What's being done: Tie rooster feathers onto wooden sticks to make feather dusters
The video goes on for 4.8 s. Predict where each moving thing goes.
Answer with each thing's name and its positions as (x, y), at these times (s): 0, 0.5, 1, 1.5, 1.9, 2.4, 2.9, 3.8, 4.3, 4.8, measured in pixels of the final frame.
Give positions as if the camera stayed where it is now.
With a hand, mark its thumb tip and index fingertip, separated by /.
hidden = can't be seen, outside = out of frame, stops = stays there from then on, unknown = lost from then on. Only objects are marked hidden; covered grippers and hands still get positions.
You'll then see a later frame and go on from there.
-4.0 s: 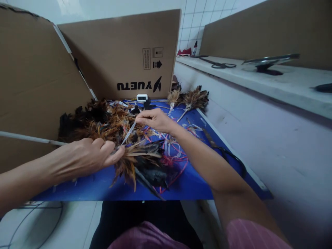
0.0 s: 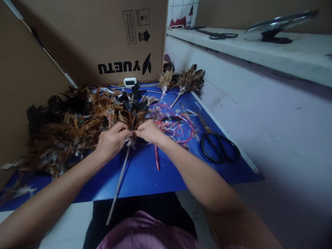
feather duster with wooden stick: (132, 133) (134, 137) stops
white plastic tying string: (132, 136) (134, 129) (139, 132) (137, 136) (137, 135) (134, 136) (133, 136) (133, 137) hidden hidden
right hand: (133, 134)/(138, 139) (136, 136)/(139, 139) (142, 137)/(141, 142) (137, 135)/(138, 140) (142, 130)/(136, 130) (139, 135)/(137, 139) (136, 137)/(135, 141) (138, 135)/(132, 135) stops

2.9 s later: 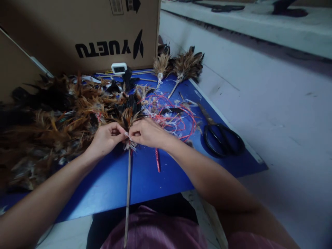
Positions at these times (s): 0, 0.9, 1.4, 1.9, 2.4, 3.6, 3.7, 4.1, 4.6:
left hand: (130, 134)/(125, 135) (127, 138)/(128, 138) (125, 140)/(129, 140) (125, 142)/(129, 141) (126, 143)/(130, 142) (125, 142)/(131, 140) (124, 143)/(131, 141) (126, 144)/(130, 142) (125, 143)/(131, 140)
right hand: (133, 136)/(131, 141) (134, 132)/(128, 134) (134, 131)/(127, 133) (134, 132)/(127, 132) (134, 131)/(128, 131) (133, 131)/(127, 133) (133, 131)/(127, 133) (134, 131)/(129, 131) (133, 133)/(130, 135)

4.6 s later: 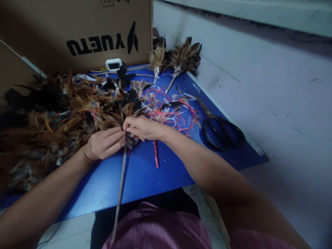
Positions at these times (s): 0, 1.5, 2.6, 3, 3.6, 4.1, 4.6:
left hand: (122, 140)/(128, 138) (122, 140)/(128, 136) (122, 131)/(121, 134) stops
right hand: (130, 130)/(127, 133) (131, 131)/(129, 131) (128, 127)/(126, 124) (129, 128)/(126, 126) stops

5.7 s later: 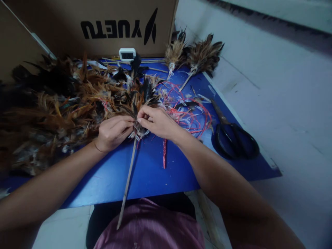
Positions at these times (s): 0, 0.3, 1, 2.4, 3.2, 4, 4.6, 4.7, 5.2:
white plastic tying string: (137, 128) (138, 129) (138, 135) (143, 130) (139, 123) (137, 122) (136, 122) (137, 123) (136, 126)
left hand: (134, 126)/(133, 127) (133, 126)/(134, 128) (134, 127)/(135, 131) (140, 126)/(139, 125) (137, 124)/(137, 126) (139, 125)/(136, 127) (138, 124)/(135, 125) stops

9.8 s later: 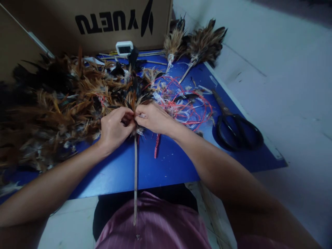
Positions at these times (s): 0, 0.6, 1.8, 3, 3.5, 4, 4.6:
left hand: (131, 121)/(134, 116) (130, 120)/(130, 112) (131, 117)/(128, 113) (130, 118)/(131, 119) (128, 119)/(130, 119) stops
right hand: (138, 118)/(135, 120) (136, 116)/(134, 118) (135, 116)/(133, 118) (135, 116)/(133, 117) (138, 114)/(135, 116) (143, 116)/(140, 119) (145, 121)/(143, 123)

